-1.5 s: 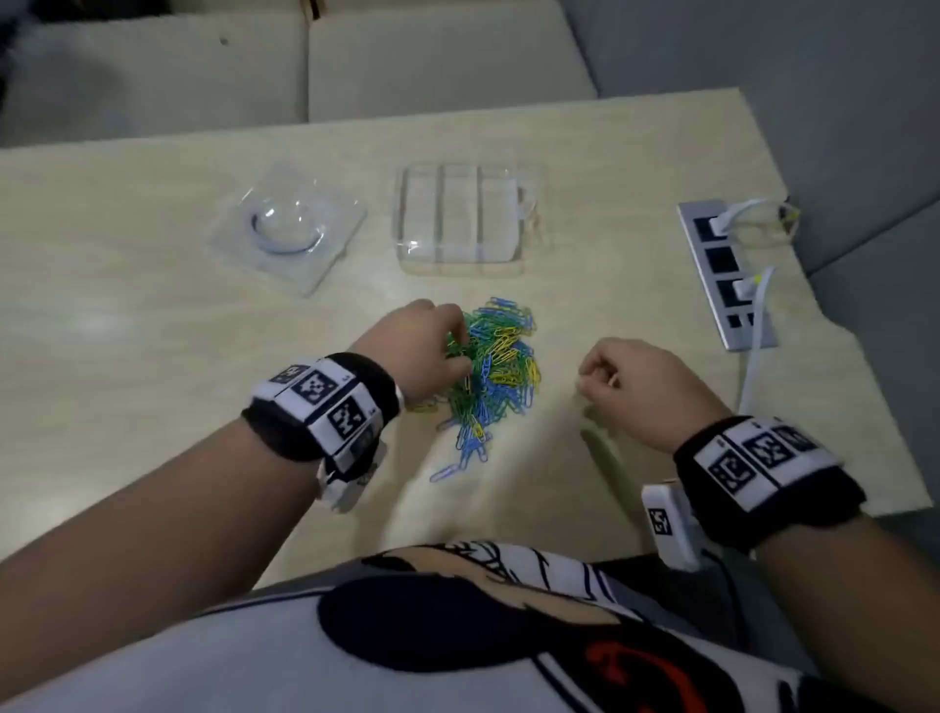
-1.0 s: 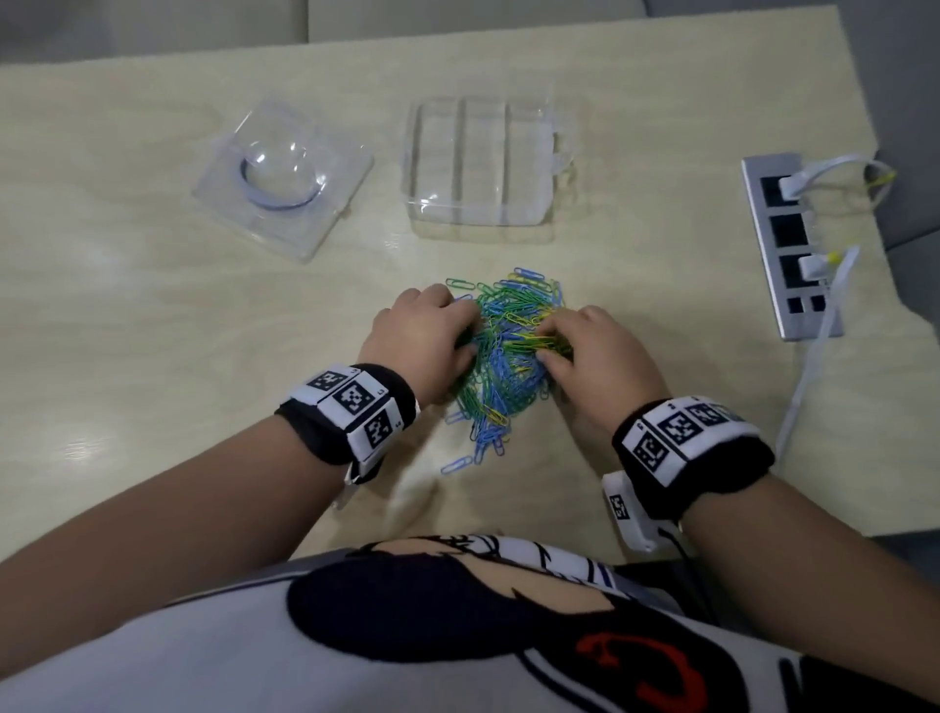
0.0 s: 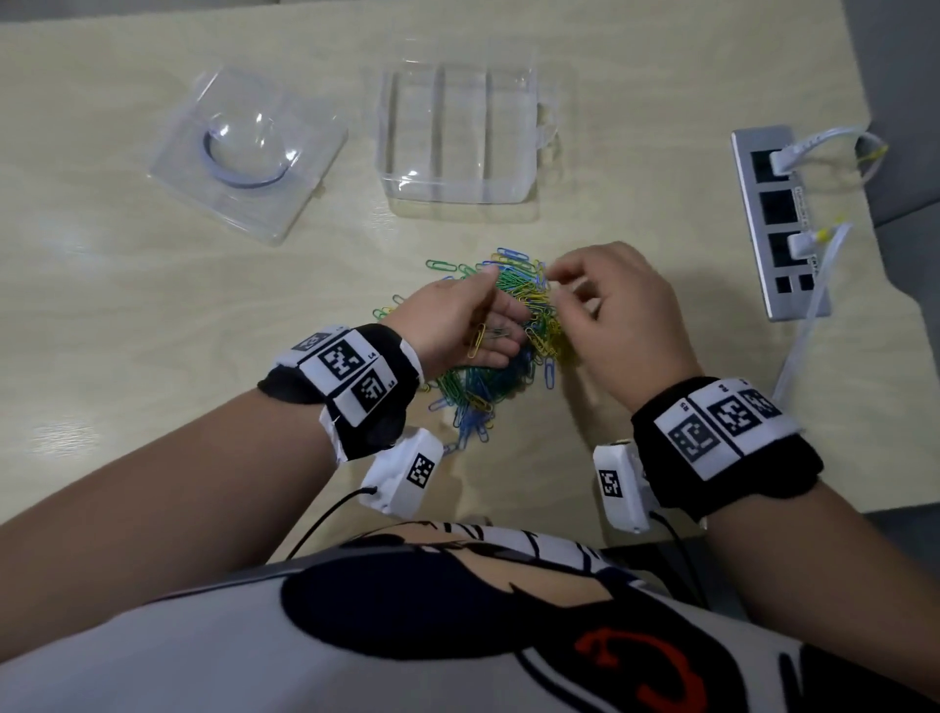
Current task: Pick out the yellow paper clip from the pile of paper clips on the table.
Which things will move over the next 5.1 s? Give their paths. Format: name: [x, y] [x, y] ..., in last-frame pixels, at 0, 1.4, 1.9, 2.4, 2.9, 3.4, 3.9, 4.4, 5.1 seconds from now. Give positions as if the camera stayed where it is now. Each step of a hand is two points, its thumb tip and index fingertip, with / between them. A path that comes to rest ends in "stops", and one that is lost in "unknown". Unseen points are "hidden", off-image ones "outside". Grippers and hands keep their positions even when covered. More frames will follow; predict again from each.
bunch of yellow paper clips: [480, 338] hidden hidden [493, 346] [505, 342] [483, 336] [480, 338] [474, 338] [441, 351]
left hand: [494, 262]/[526, 316] [503, 323]/[521, 324] [523, 280]/[541, 325] [511, 278]/[532, 328] [502, 274]/[533, 327] [472, 257]/[515, 321] [466, 256]/[512, 321] [467, 258]/[505, 323] [434, 270]/[472, 335]
right hand: [559, 290]/[545, 276] [564, 325]/[565, 314] [540, 321]/[534, 318] [566, 333]/[564, 326] [579, 354]/[574, 341] [542, 340]/[546, 337] [559, 296]/[546, 289] [559, 299]/[550, 298] [461, 401]/[475, 386]

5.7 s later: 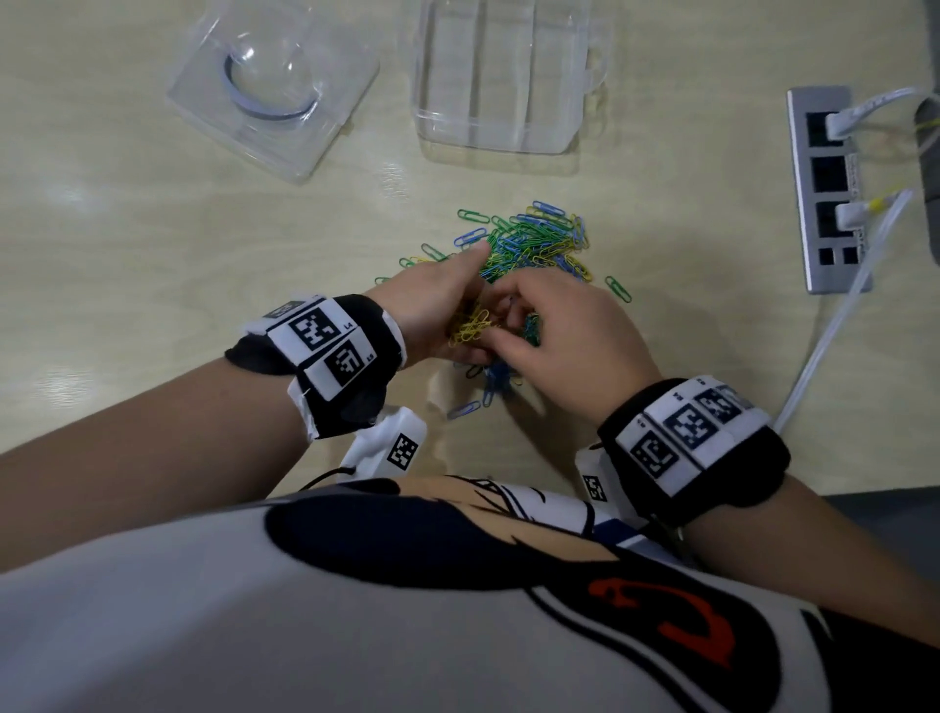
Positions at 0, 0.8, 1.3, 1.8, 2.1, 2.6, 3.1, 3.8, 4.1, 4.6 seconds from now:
bunch of yellow paper clips: [470, 325] [506, 301] [527, 303] [495, 291] [493, 291] [501, 289] [505, 288] [486, 291] stops
left hand: [487, 242]/[510, 308] [516, 215]/[541, 288] [533, 220]/[562, 287] [505, 207]/[529, 276] [507, 209]/[529, 277] [519, 208]/[538, 277] [518, 204]/[542, 272] [492, 208]/[521, 273] stops
right hand: [490, 328]/[488, 304] [617, 269]/[608, 259] [594, 236]/[580, 220] [593, 240]/[592, 228] [635, 241]/[621, 234] [661, 236]/[645, 233] [592, 249]/[586, 240] [583, 232]/[570, 228] [619, 245]/[604, 238] [553, 252]/[557, 248]

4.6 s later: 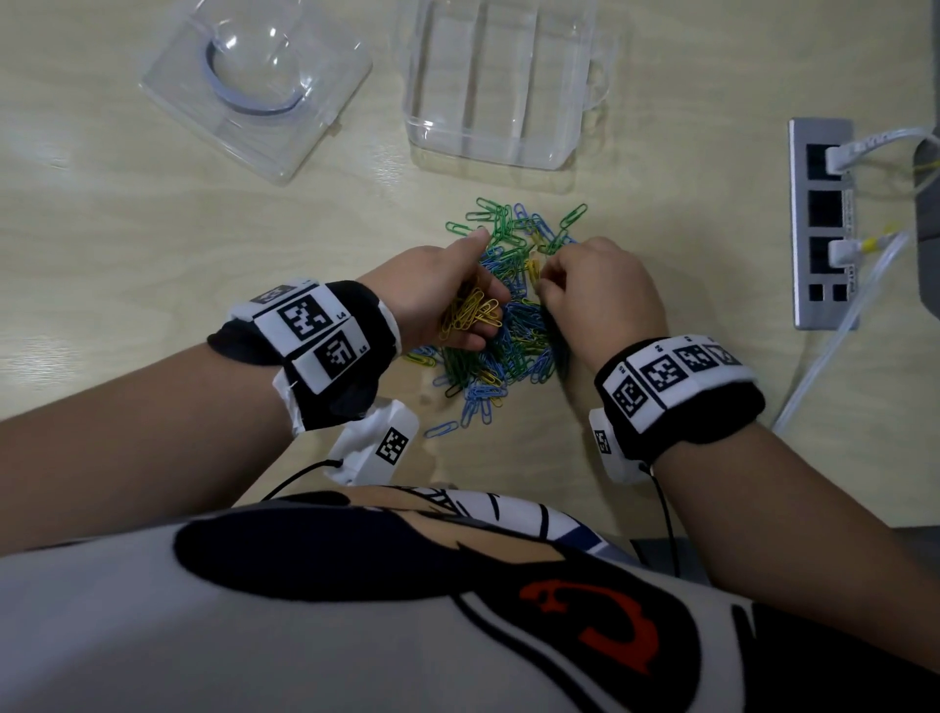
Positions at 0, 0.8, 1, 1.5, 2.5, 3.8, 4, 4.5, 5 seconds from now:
left hand: [487, 226]/[509, 297] [493, 222]/[514, 289] [499, 224]/[521, 282] [494, 249]/[506, 292] [488, 249]/[509, 301] [477, 230]/[513, 293] [469, 218]/[509, 283] [473, 215]/[497, 280] [475, 226]/[510, 285]
right hand: [542, 272]/[546, 268] [517, 292]/[516, 288] [514, 285]/[503, 269] [569, 277]/[570, 264] [530, 290]/[539, 275] [542, 274]/[534, 271] [511, 273]/[511, 272] [469, 303]/[470, 296] [534, 259]/[522, 270]

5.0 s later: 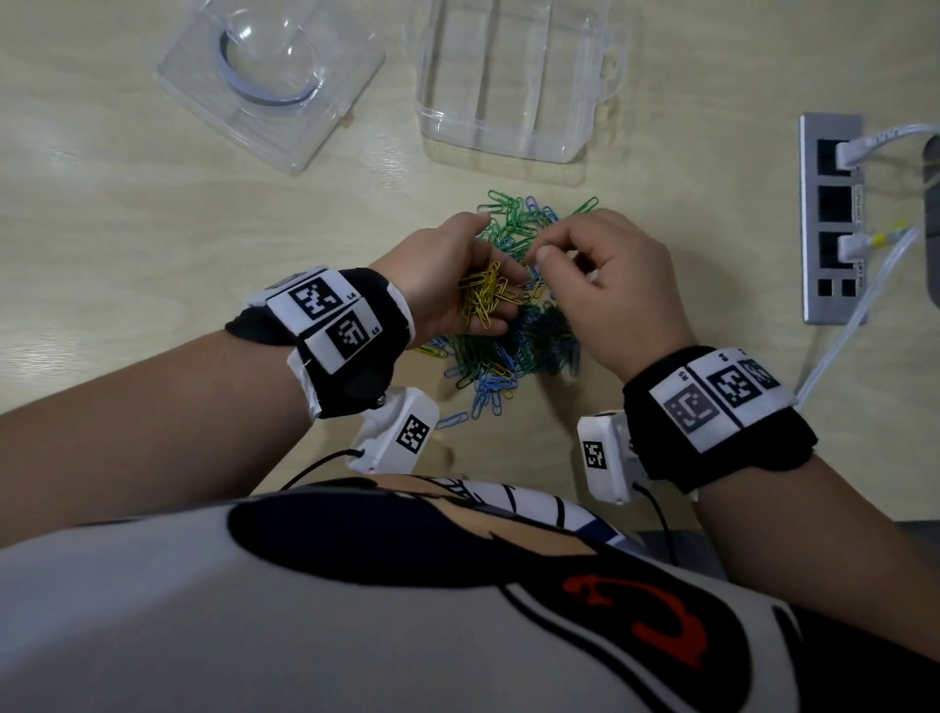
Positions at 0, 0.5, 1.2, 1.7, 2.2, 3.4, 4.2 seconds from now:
bunch of yellow paper clips: [486, 291] [479, 295] [493, 297] [483, 310] [482, 305] [461, 298] [467, 292]
left hand: [488, 218]/[523, 277] [490, 223]/[518, 282] [508, 227]/[528, 278] [514, 279]/[514, 292] [497, 282]/[516, 291] [486, 242]/[496, 285] [481, 223]/[504, 278]
right hand: [548, 250]/[536, 261] [616, 245]/[605, 228] [530, 254]/[527, 258] [545, 297]/[553, 298] [527, 298]/[526, 290] [528, 290]/[530, 277] [515, 257]/[534, 269]

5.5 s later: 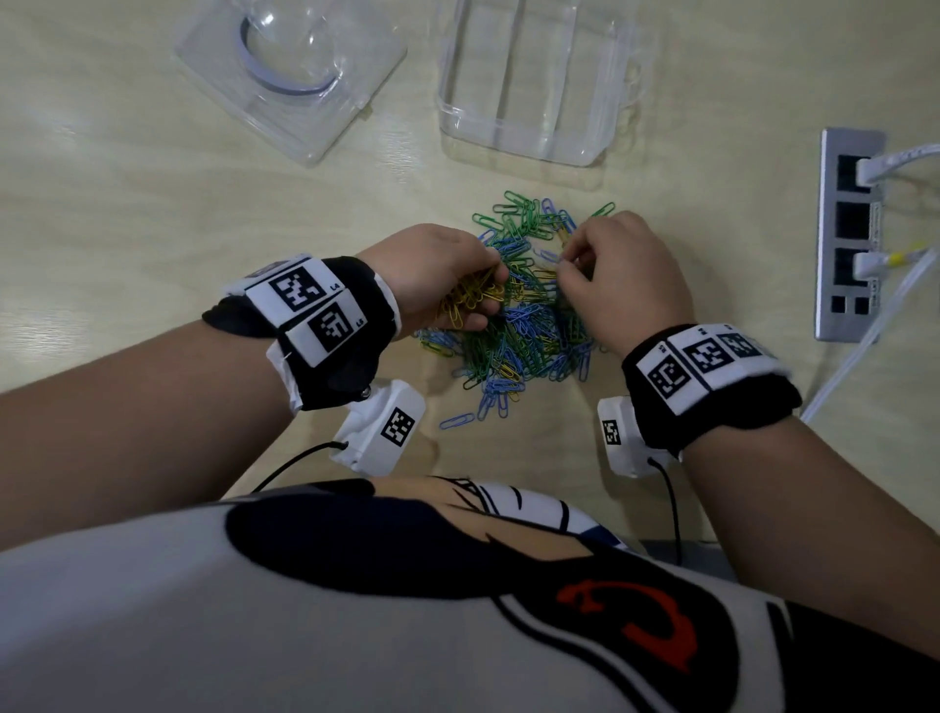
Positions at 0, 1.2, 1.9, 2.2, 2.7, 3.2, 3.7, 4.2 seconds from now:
left hand: [498, 253]/[505, 278] [507, 232]/[521, 277] [511, 236]/[524, 282] [511, 235]/[525, 281] [518, 249]/[533, 273] [502, 231]/[519, 276] [502, 230]/[520, 275] [512, 239]/[526, 273]
right hand: [566, 261]/[564, 259] [579, 267]/[581, 267] [563, 272]/[563, 272] [564, 269]/[566, 268] [508, 278]/[513, 268] [566, 242]/[558, 227] [539, 267]/[552, 257] [520, 250]/[518, 247]

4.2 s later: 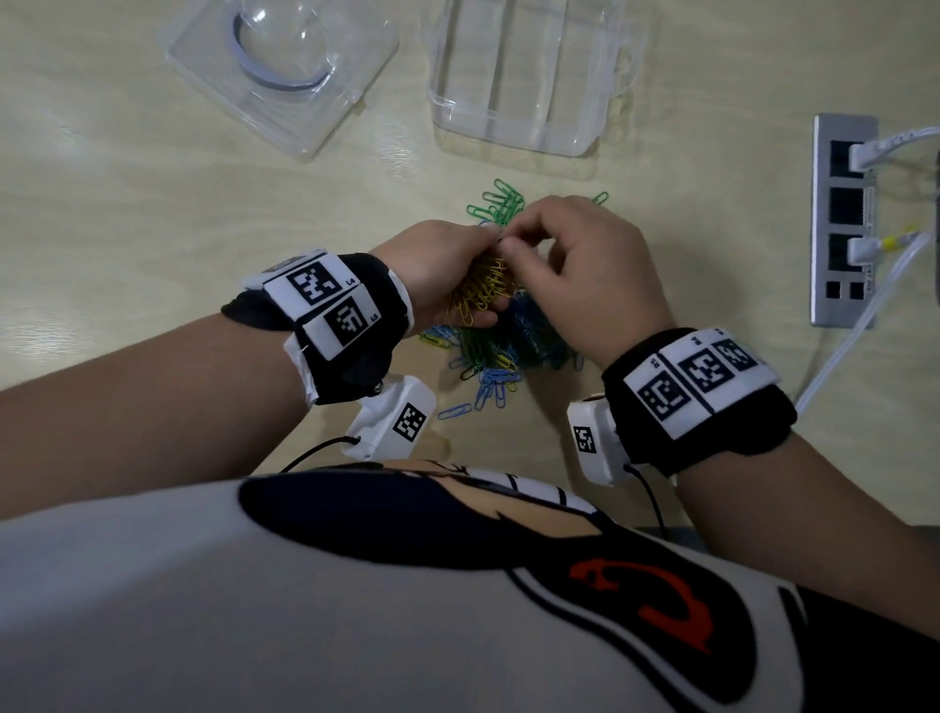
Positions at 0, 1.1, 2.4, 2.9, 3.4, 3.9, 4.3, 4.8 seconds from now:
bunch of yellow paper clips: [480, 285] [455, 288] [476, 287] [466, 288] [467, 299] [468, 284] [468, 285] [480, 287]
left hand: [506, 229]/[520, 262] [471, 228]/[490, 273] [495, 221]/[512, 272] [483, 223]/[500, 274] [491, 214]/[510, 255] [481, 215]/[505, 270] [484, 215]/[505, 270] [494, 221]/[516, 273]
right hand: [513, 238]/[511, 236] [572, 249]/[567, 261] [552, 250]/[536, 244] [534, 241]/[534, 243] [476, 261]/[476, 256] [548, 249]/[547, 250] [544, 266]/[549, 266] [536, 272]/[554, 265]

